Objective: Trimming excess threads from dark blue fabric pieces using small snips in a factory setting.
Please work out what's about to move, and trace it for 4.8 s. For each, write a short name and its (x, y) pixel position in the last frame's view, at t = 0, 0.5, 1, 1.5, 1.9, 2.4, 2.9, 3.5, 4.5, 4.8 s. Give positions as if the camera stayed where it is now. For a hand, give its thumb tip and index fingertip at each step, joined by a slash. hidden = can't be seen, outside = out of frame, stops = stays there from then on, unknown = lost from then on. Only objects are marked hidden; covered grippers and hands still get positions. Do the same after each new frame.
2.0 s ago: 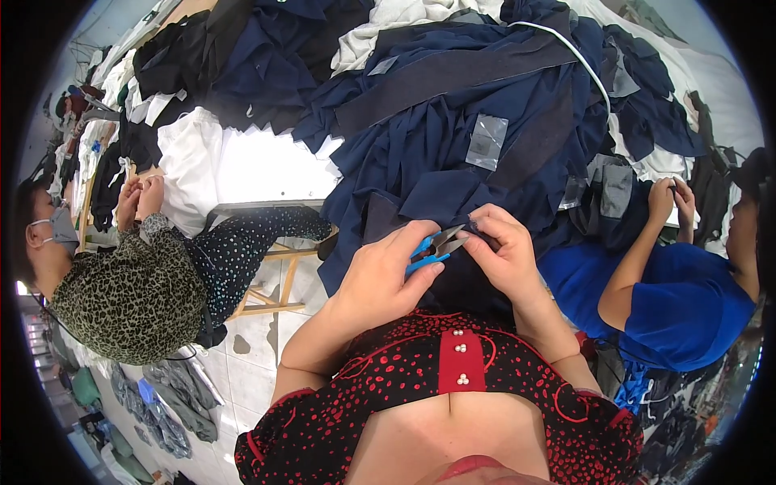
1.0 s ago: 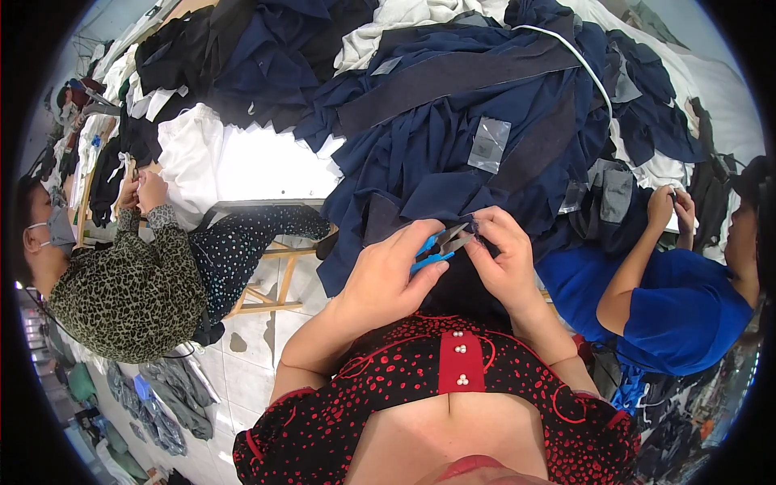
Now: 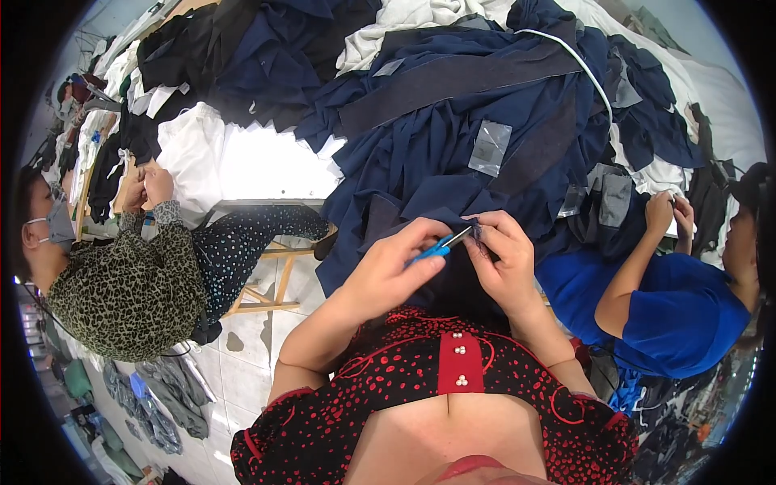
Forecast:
blue-handled thread snips: (439, 247) (447, 243) (436, 244) (423, 243) (421, 231) (433, 251) (432, 246) (431, 244) (414, 239) (441, 258)
left hand: (441, 266)/(444, 238) (442, 263)/(455, 247) (448, 245)/(447, 227) (442, 252)/(437, 253) (442, 244)/(434, 245) (443, 271)/(439, 235) (440, 263)/(435, 230) (438, 259)/(435, 234) (438, 250)/(429, 226) (443, 252)/(443, 248)
right hand: (468, 242)/(466, 228) (471, 238)/(468, 230) (463, 249)/(462, 246) (458, 269)/(454, 264) (459, 259)/(455, 258) (466, 238)/(462, 234) (463, 240)/(461, 235) (463, 242)/(460, 234) (465, 242)/(462, 239) (460, 247)/(456, 242)

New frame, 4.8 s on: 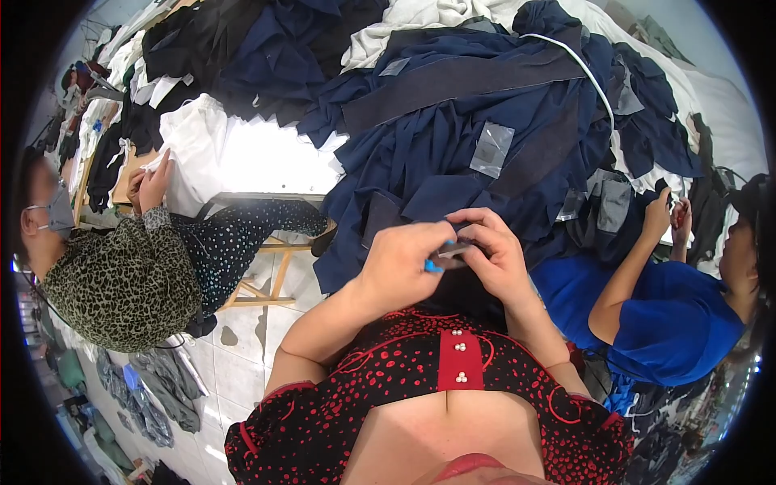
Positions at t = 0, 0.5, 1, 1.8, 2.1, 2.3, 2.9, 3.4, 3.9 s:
blue-handled thread snips: (441, 257) (408, 214) (416, 220) (446, 228) (442, 233) (450, 237) (454, 237) (434, 225) (428, 223)
dark blue fabric piece: (453, 274) (439, 264) (437, 266) (460, 272) (469, 272) (472, 275) (470, 272) (469, 262) (464, 261)
left hand: (444, 251)/(444, 247) (433, 231)/(427, 232) (442, 234)/(439, 234) (471, 250)/(480, 230) (467, 240)/(479, 238) (473, 252)/(482, 250) (468, 249)/(463, 240) (457, 242)/(453, 238) (451, 236)/(443, 233)
right hand: (461, 247)/(457, 241) (468, 252)/(463, 252) (453, 250)/(458, 245) (481, 252)/(478, 249) (488, 255)/(484, 250) (487, 260)/(482, 252) (490, 264)/(489, 253) (537, 220)/(524, 223) (513, 220)/(509, 231)

